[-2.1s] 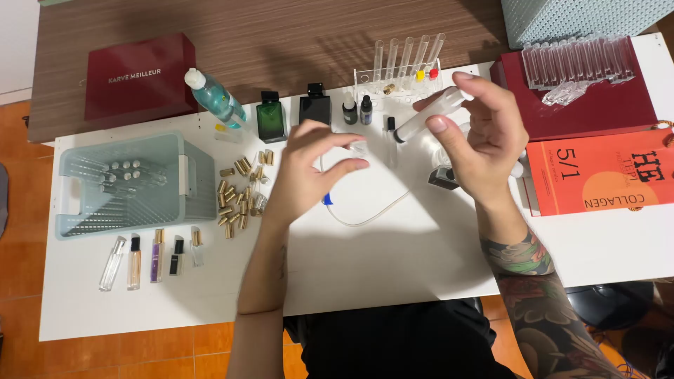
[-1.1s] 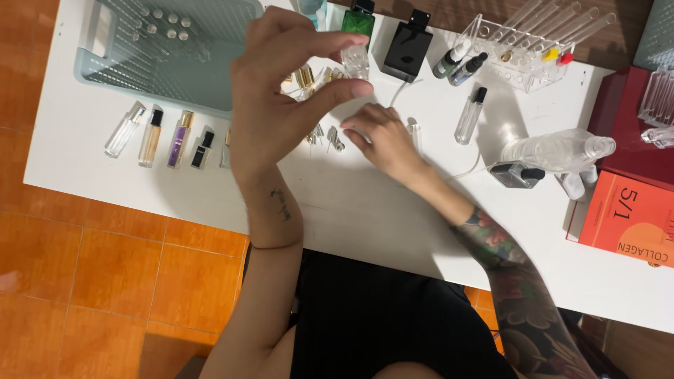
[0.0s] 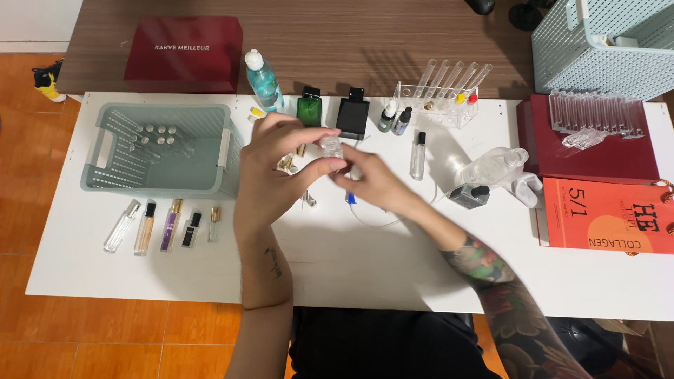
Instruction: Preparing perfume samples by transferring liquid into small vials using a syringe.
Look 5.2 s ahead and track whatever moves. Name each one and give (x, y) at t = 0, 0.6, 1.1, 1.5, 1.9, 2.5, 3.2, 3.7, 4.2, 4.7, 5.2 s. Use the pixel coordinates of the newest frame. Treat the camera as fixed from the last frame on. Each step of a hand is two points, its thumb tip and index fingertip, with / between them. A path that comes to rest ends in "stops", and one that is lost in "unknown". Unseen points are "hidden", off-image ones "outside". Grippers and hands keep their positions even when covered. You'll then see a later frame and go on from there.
small clear glass vial: (331, 147) (409, 176) (424, 170) (423, 170) (421, 169) (420, 173) (421, 181) (422, 183) (416, 172) (466, 145) (461, 150)
silver spray pump head: hidden (466, 151) (447, 151) (435, 157) (431, 160) (428, 167) (428, 176) (429, 176) (419, 160) (482, 122) (471, 139)
left hand: (340, 164)/(331, 130) (415, 196)/(416, 163) (429, 192)/(427, 160) (428, 190)/(424, 158) (426, 186)/(415, 160) (425, 192)/(416, 164) (424, 203)/(416, 174) (426, 204)/(413, 178) (420, 188)/(415, 158) (367, 149)/(338, 178) (342, 141)/(324, 172)
right hand: (334, 178)/(328, 159) (465, 159)/(472, 142) (447, 163)/(455, 139) (440, 168)/(441, 144) (433, 172)/(435, 150) (434, 178)/(437, 141) (430, 185)/(428, 148) (431, 185)/(437, 151) (425, 173)/(411, 158) (500, 126)/(462, 127) (485, 122)/(456, 141)

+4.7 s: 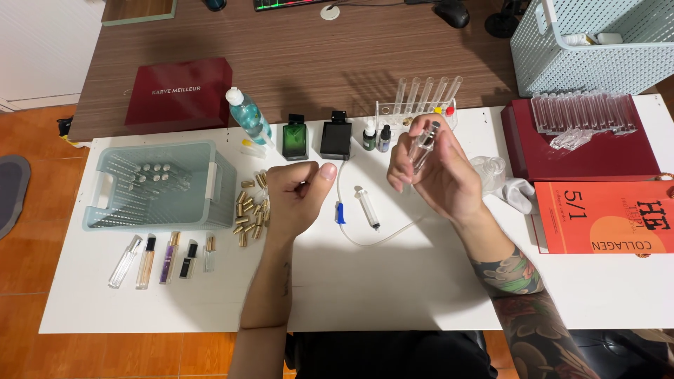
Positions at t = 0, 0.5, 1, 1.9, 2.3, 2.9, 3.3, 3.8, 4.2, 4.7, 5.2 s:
small clear glass vial: (420, 154) (422, 159) (423, 157) (418, 178) (414, 180) (425, 177) (432, 175) (442, 173) hidden hidden hidden
silver spray pump head: (432, 131) (430, 147) (428, 143) hidden hidden hidden hidden (444, 163) hidden hidden hidden
left hand: (330, 165)/(306, 195) (302, 160)/(291, 190) (294, 160)/(286, 194) (272, 172)/(272, 204) (272, 174)/(272, 204) (264, 150)/(266, 190) (255, 196)/(267, 226) (368, 272)/(331, 265) outside/(141, 38) (377, 115)/(350, 135) (378, 133)/(356, 141)
right hand: (449, 133)/(414, 137) (440, 130)/(416, 150) (440, 129)/(417, 154) (424, 166)/(422, 162) (415, 170)/(414, 166) (422, 174)/(426, 168) (437, 168)/(444, 164) (451, 154)/(452, 153) (384, 206)/(397, 198) (459, 153)/(473, 154) (447, 152)/(463, 153)

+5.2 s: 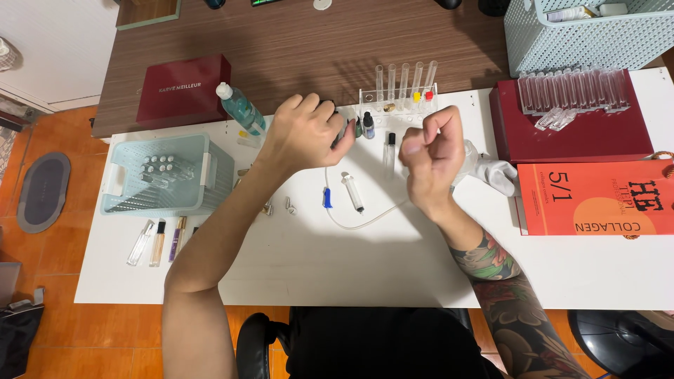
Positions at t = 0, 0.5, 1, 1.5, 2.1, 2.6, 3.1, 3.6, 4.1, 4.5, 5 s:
small clear glass vial: hidden (365, 218) hidden hidden (439, 147) (375, 171) (263, 142) (279, 142) (363, 193) (378, 204) (379, 209)
silver spray pump head: hidden hidden hidden hidden (442, 138) (368, 165) (254, 132) (275, 129) (365, 180) (382, 196) hidden
silver vial cap: (291, 207) (291, 207) (291, 207) (291, 207) (291, 207) (291, 207) (291, 207) (310, 214) (382, 181) (380, 186) (376, 193)
left hand: (347, 122)/(326, 131) (294, 25)/(287, 73) (332, 107)/(314, 152) (153, 51)/(166, 18) (352, 140)/(331, 161) (377, 186)/(370, 163) (276, 149)/(266, 142) (291, 153)/(279, 138) (368, 202)/(370, 185) (380, 217)/(379, 203) (382, 222)/(381, 206)
right hand: (412, 137)/(429, 138) (350, 214)/(365, 206) (440, 128)/(449, 127) (353, 192)/(369, 190) (452, 127)/(462, 124) (381, 149)/(375, 118) (331, 196)/(327, 185) (319, 228)/(319, 217) (396, 191)/(398, 179) (398, 193)/(397, 181) (393, 203)/(391, 190)

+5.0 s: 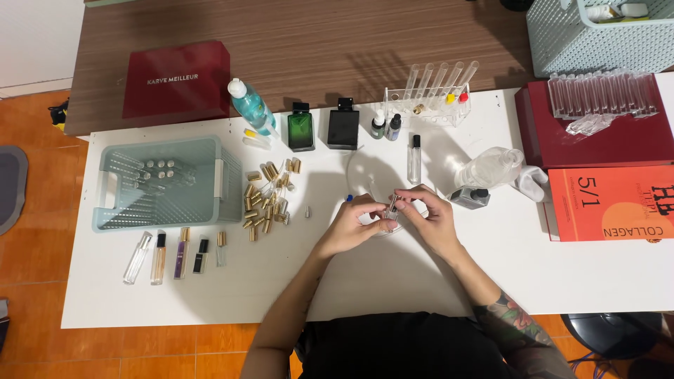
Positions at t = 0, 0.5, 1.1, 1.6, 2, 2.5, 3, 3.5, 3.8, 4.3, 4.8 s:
small clear glass vial: (390, 214) (387, 218) (389, 219) (386, 208) (377, 189) (378, 198) (368, 200) (365, 198) (373, 209) (383, 209) (379, 207)
silver vial cap: (393, 200) (389, 198) (390, 202) (389, 187) (384, 167) (372, 180) (355, 186) (349, 184) (361, 197) (384, 194) (386, 199)
white wiping cloth: (532, 183) (532, 183) (532, 183) (532, 183) (532, 183) (528, 170) (518, 182) (411, 209) (384, 195) (387, 209) (385, 213)
left hand: (393, 227)/(390, 210) (390, 222)/(396, 213) (390, 223)/(392, 212) (389, 228)/(384, 177) (388, 209)/(373, 156) (387, 215)/(372, 164) (379, 220)/(364, 167) (376, 214)/(356, 165) (384, 222)/(365, 179) (387, 227)/(383, 190) (379, 220)/(383, 189)
right hand: (402, 206)/(400, 193) (384, 238)/(389, 186) (386, 232)/(391, 193) (397, 233)/(411, 185) (510, 189)/(513, 181) (515, 178)/(521, 175) (528, 183)/(537, 187) (436, 208)/(432, 203) (401, 201)/(398, 199) (391, 215)/(386, 189) (388, 212)/(382, 199)

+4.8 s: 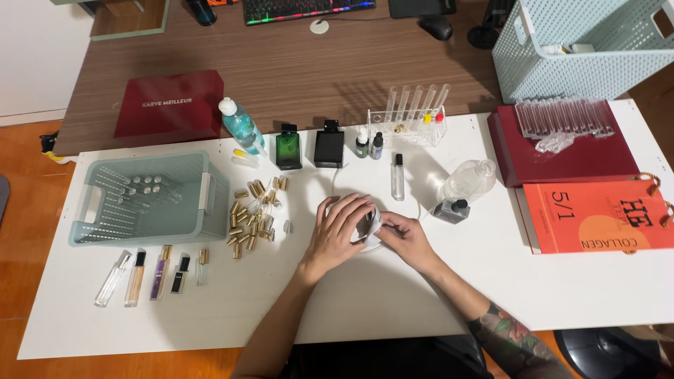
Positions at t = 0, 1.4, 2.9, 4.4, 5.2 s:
left hand: (368, 239)/(370, 206) (372, 243)/(370, 205) (378, 248)/(375, 210) (367, 232)/(360, 195) (374, 241)/(364, 206)

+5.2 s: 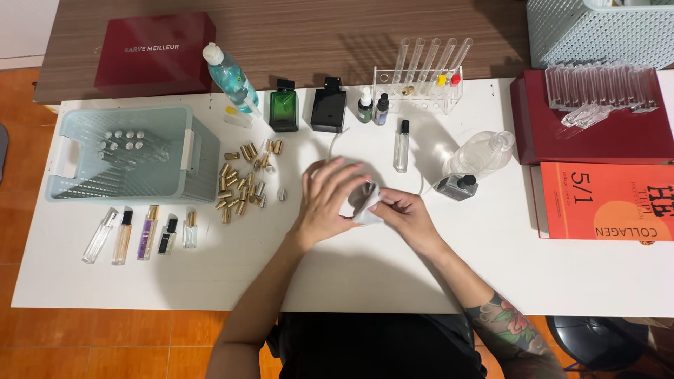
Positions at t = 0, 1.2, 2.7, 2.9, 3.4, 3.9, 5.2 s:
right hand: (373, 208)/(363, 195) (376, 205)/(368, 201) (373, 211)/(366, 212) (375, 214)/(371, 212) (374, 215)/(375, 215) (375, 213)/(371, 208) (373, 215)/(366, 209)

